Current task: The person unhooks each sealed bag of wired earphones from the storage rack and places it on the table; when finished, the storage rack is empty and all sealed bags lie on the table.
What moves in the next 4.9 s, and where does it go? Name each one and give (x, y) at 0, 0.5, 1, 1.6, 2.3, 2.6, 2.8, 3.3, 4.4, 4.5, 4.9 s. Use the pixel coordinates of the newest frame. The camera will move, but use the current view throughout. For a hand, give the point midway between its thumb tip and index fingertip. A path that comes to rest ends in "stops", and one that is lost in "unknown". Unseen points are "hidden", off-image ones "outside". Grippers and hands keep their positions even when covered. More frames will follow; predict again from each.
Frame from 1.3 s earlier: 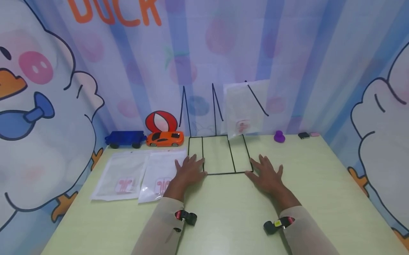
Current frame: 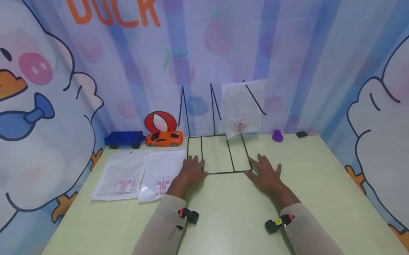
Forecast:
white sealed bag with pink earphones: (243, 108) (243, 108) (243, 108) (243, 108) (243, 108) (243, 108) (242, 108) (244, 108) (245, 115) (246, 116) (248, 119)
right hand: (244, 161) (244, 161) (244, 161) (246, 156) (252, 129) (251, 123) (248, 125) (241, 131) (242, 136) (243, 137) (247, 140)

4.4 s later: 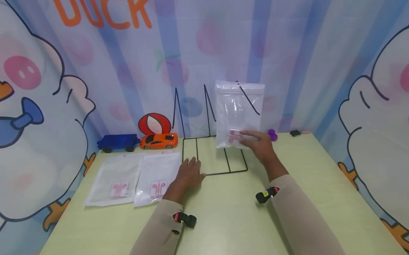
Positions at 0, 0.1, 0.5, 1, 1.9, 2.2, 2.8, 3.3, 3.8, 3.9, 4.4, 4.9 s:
white sealed bag with pink earphones: (239, 115) (240, 116) (243, 120) (247, 124) (253, 133) (254, 136) (257, 141) (261, 144) (261, 145) (261, 146) (261, 150) (264, 151)
right hand: (237, 136) (238, 137) (242, 140) (248, 144) (255, 154) (257, 157) (259, 162) (262, 165) (263, 168) (263, 169) (263, 171) (265, 167)

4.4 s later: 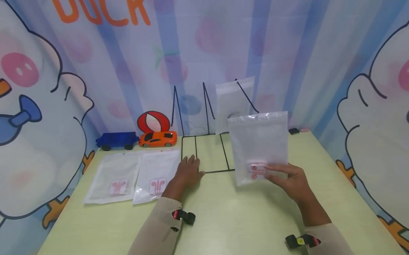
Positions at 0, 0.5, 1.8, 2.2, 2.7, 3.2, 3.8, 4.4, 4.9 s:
white sealed bag with pink earphones: (259, 148) (263, 149) (269, 160) (268, 163) (268, 166) stops
right hand: (262, 169) (264, 165) (271, 167) (270, 168) (271, 168) (273, 168) (273, 164) (266, 152) (254, 138)

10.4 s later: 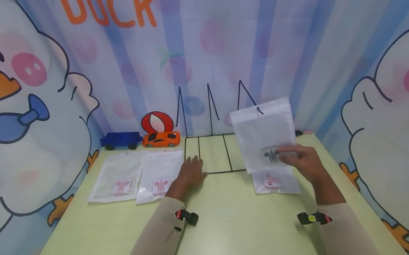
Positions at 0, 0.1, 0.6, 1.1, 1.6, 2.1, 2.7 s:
white sealed bag with dark earphones: (265, 136) (265, 137) (269, 141) (273, 148) (284, 157) (300, 162) hidden
right hand: (272, 151) (272, 153) (276, 158) (281, 164) (291, 168) (305, 165) unknown

